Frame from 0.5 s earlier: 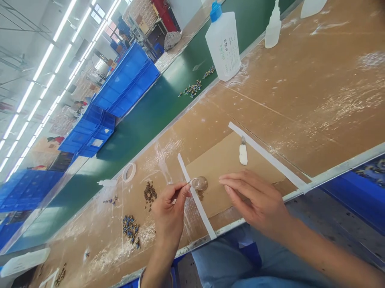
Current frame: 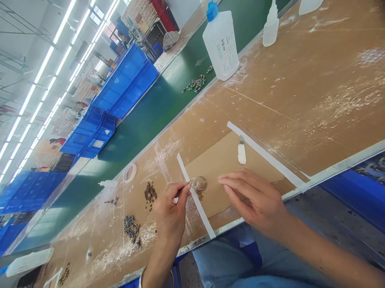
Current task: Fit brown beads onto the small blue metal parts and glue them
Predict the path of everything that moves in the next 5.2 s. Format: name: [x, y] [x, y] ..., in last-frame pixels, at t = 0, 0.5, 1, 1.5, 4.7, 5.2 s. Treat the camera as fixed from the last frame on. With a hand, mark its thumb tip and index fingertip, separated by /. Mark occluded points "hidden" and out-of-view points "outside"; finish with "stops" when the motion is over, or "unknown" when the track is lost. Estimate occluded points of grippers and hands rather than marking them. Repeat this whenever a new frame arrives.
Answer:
small blue metal part: [191, 182] [165, 233] [168, 231] [169, 229] [182, 148] [182, 148]
small blue metal part: hidden hidden hidden hidden [137, 227] [169, 203]
left hand: [188, 186]/[189, 187] [162, 236]/[161, 234] [164, 235]/[165, 234] [166, 232]/[167, 232] [132, 227]/[138, 225] [168, 207]/[166, 203]
right hand: [229, 186]/[219, 183] [228, 191]/[218, 188] [226, 197]/[220, 190] [226, 195]/[220, 189] [224, 200]/[215, 195] [228, 192]/[217, 190]

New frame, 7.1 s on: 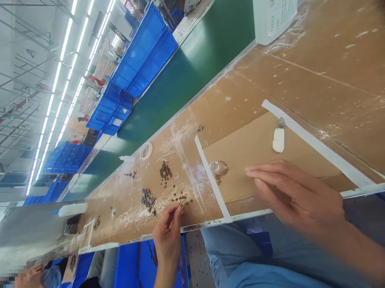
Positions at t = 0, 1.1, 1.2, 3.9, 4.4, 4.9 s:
small blue metal part: [182, 205] [186, 203] [187, 202] [190, 132] stops
small blue metal part: hidden hidden hidden [141, 209] [184, 185] [204, 169]
left hand: [181, 208]/[180, 207] [183, 206]/[187, 206] [183, 206]/[188, 206] [140, 203]/[137, 211] [183, 185]/[185, 185] [205, 170]/[203, 171]

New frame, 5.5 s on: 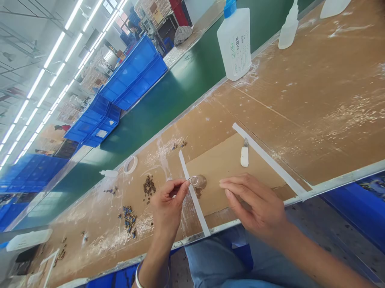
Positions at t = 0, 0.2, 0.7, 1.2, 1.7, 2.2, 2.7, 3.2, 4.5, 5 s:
small blue metal part: [189, 181] [189, 181] [172, 215] [174, 217] [174, 215] [175, 215] [188, 245] [197, 254] [176, 159] [176, 159]
left hand: [188, 183]/[187, 184] [188, 184]/[188, 185] [169, 216]/[169, 216] [170, 219]/[170, 220] [172, 217]/[172, 219] [172, 218]/[172, 219] [182, 252]/[179, 249] [188, 266]/[188, 264] [118, 219]/[116, 219] [121, 214]/[119, 213]
right hand: [230, 191]/[220, 187] [230, 191]/[220, 188] [229, 194]/[219, 191] [229, 193]/[219, 190] [229, 193]/[219, 190] [230, 194]/[220, 190] [203, 243]/[195, 242] [199, 264]/[191, 263] unknown

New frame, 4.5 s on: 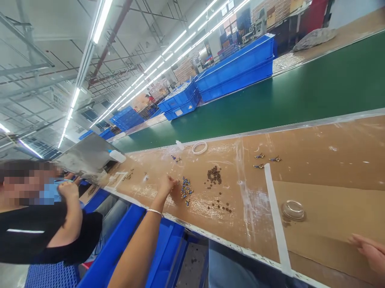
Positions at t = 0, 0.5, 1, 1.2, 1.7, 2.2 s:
small blue metal part: hidden hidden [232, 188] [267, 196] [287, 195] [291, 197]
left hand: [177, 178]/[174, 177] [180, 176]/[177, 174] [231, 190]/[231, 189] [268, 201]/[266, 198] [286, 200]/[282, 196] [288, 199]/[286, 197]

